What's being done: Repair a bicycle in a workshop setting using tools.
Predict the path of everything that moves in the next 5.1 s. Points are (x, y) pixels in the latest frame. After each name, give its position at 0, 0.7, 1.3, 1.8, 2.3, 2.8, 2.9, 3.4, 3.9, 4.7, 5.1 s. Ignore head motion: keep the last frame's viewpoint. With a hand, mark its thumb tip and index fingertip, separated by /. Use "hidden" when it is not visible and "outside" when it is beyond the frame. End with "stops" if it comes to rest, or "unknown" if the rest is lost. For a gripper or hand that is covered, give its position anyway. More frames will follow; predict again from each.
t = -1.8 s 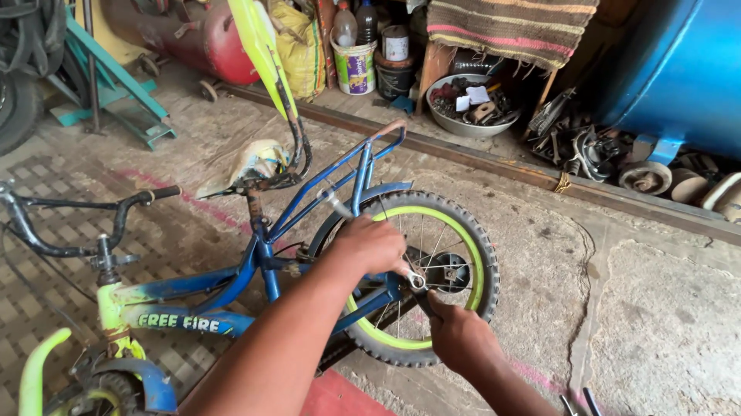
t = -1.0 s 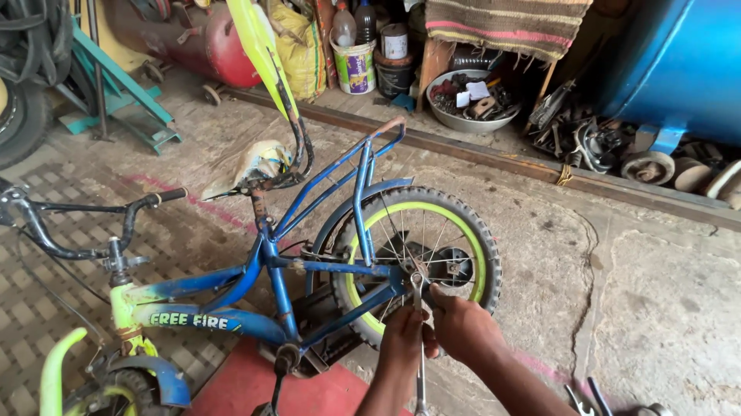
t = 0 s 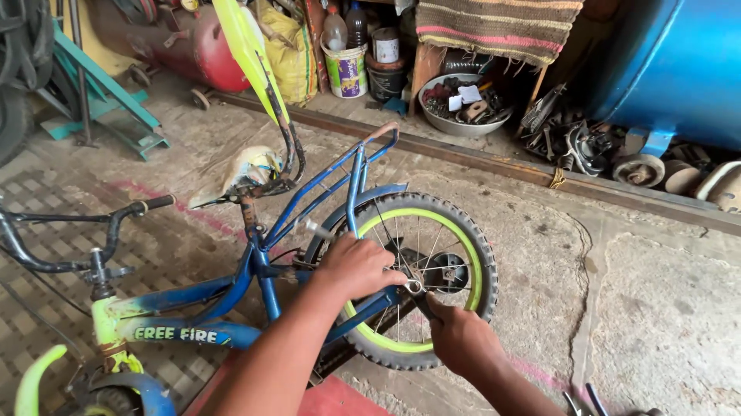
silver ring spanner: (361, 257) (360, 296) (391, 384) (403, 404) (403, 404) (403, 404) (403, 404) (403, 404) hidden hidden hidden
left hand: (405, 278)/(381, 270) (396, 287)/(375, 310) (391, 376)/(390, 382) (422, 296)/(417, 288) (427, 286)/(412, 279) (414, 282)/(417, 267) (409, 281)/(412, 276) (414, 286)/(413, 267) (411, 286)/(410, 267) (417, 283)/(415, 269) (410, 284)/(415, 270)

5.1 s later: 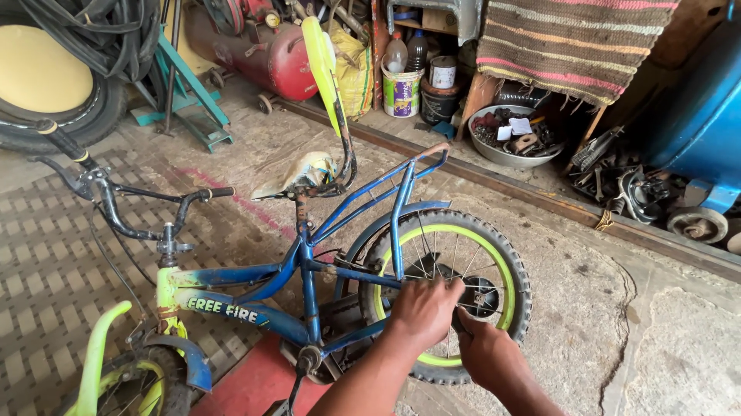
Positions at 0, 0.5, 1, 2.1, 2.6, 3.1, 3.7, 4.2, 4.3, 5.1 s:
bent metal training wheel bracket: (460, 324) (460, 323) (459, 322) (456, 317) (453, 315) (456, 316) (483, 298) (559, 366) (558, 365) (533, 360)
left hand: (442, 296)/(449, 284) (445, 295)/(452, 286) (455, 298)/(446, 291) (434, 352)/(415, 340) (433, 263)/(439, 261) (428, 260)/(426, 264) (426, 272)/(417, 264) (445, 314)/(440, 283) (448, 315)/(443, 285) (453, 311)/(440, 282)
right hand: (466, 331)/(458, 309) (468, 332)/(458, 309) (466, 330)/(460, 306) (467, 330)/(460, 309) (468, 330)/(462, 308) (470, 334)/(462, 312) (483, 312)/(481, 290) (568, 374)/(565, 387) (565, 372)/(567, 383) (447, 304)/(452, 301)

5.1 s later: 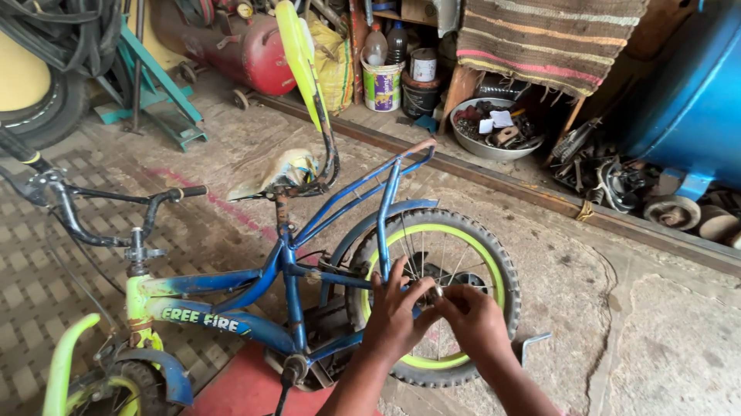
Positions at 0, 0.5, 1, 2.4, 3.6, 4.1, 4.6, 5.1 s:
blue and neon green child's bicycle: (291, 275) (291, 275) (291, 275) (294, 272) (281, 253) (288, 270) (290, 267) (300, 269)
metal axle washer: (435, 294) (474, 328) (561, 406) hidden hidden hidden hidden hidden
left hand: (445, 309)/(431, 279) (441, 317)/(436, 275) (447, 322)/(430, 267) (392, 360)/(375, 305) (364, 305)/(349, 301) (347, 375)/(327, 371) (212, 322)/(226, 332) (268, 319)/(273, 324)
right hand: (439, 302)/(443, 298) (535, 391)/(562, 402) (428, 327)/(421, 299) (423, 302)/(421, 255) (546, 221)/(533, 220) (552, 209)/(557, 185) (545, 210)/(543, 199) (540, 228)/(548, 220)

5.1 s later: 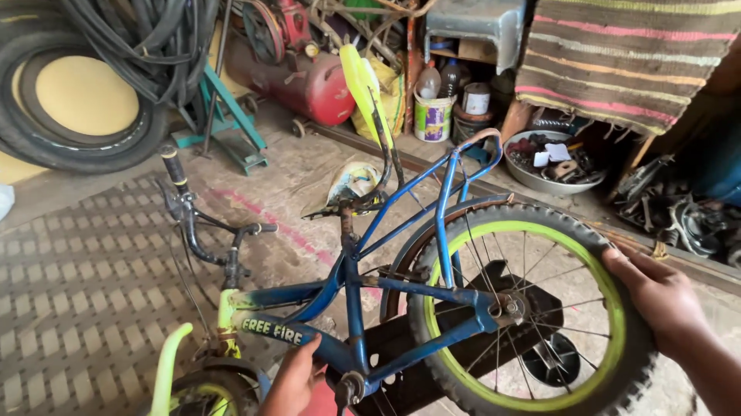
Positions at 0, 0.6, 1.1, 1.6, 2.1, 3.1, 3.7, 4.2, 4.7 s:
blue and neon green child's bicycle: (352, 287) (354, 287) (358, 280) (359, 247) (364, 233) (314, 182) (316, 201) (358, 242) (379, 276)
left hand: (315, 335)/(319, 341) (309, 333)/(309, 333) (293, 327)/(298, 323) (266, 271)/(277, 278) (255, 236)/(270, 230) (206, 214)/(229, 208) (190, 227)/(224, 206) (244, 233)/(249, 239) (276, 259)/(281, 269)
right hand: (609, 257)/(615, 249) (595, 265)/(604, 260) (620, 266)/(621, 276) (679, 243)/(659, 217) (687, 217)/(667, 205) outside unknown

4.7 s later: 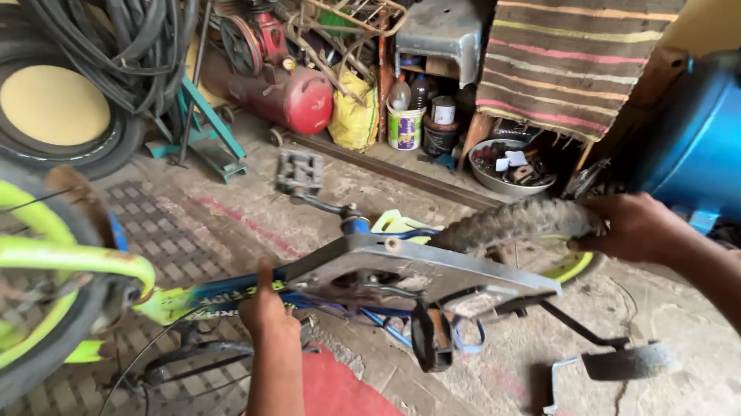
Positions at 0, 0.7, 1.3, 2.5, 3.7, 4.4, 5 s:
blue and neon green child's bicycle: (359, 272) (346, 279) (338, 275) (316, 299) (378, 275) (395, 285) (390, 289)
silver ring spanner: hidden hidden hidden hidden hidden (496, 353) (491, 331)
left hand: (261, 261)/(265, 271) (276, 260)/(274, 277) (47, 154)/(33, 187) (85, 189)/(73, 198) (369, 262)/(339, 256) (359, 273)/(340, 258) (354, 278)/(336, 259)
right hand: (571, 246)/(574, 212) (421, 270)/(427, 236) (413, 248)/(418, 221) (418, 255)/(422, 228) outside (544, 317)/(528, 319) (548, 313)/(531, 311)

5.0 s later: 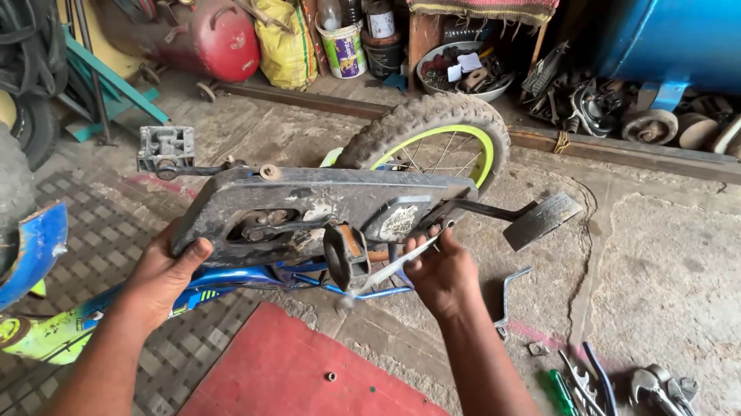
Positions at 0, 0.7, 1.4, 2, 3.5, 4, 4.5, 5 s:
blue and neon green child's bicycle: (272, 243) (265, 234) (263, 233) (262, 230) (266, 231) (264, 230) (259, 232) (257, 229)
silver ring spanner: (396, 263) (420, 318) (384, 255) (436, 247) (450, 252) (385, 260) (444, 252) (387, 253)
left hand: (206, 244)/(208, 223) (209, 238)/(208, 228) (209, 235)/(210, 232) (209, 233)/(207, 229) (211, 236)/(205, 236) (217, 236)/(210, 242) stops
right hand: (455, 233)/(434, 235) (440, 270)/(418, 269) (442, 224)/(427, 223) (447, 220)/(432, 233) (447, 224)/(434, 236) (442, 224)/(423, 227) (447, 221)/(433, 235) (442, 225)/(423, 224)

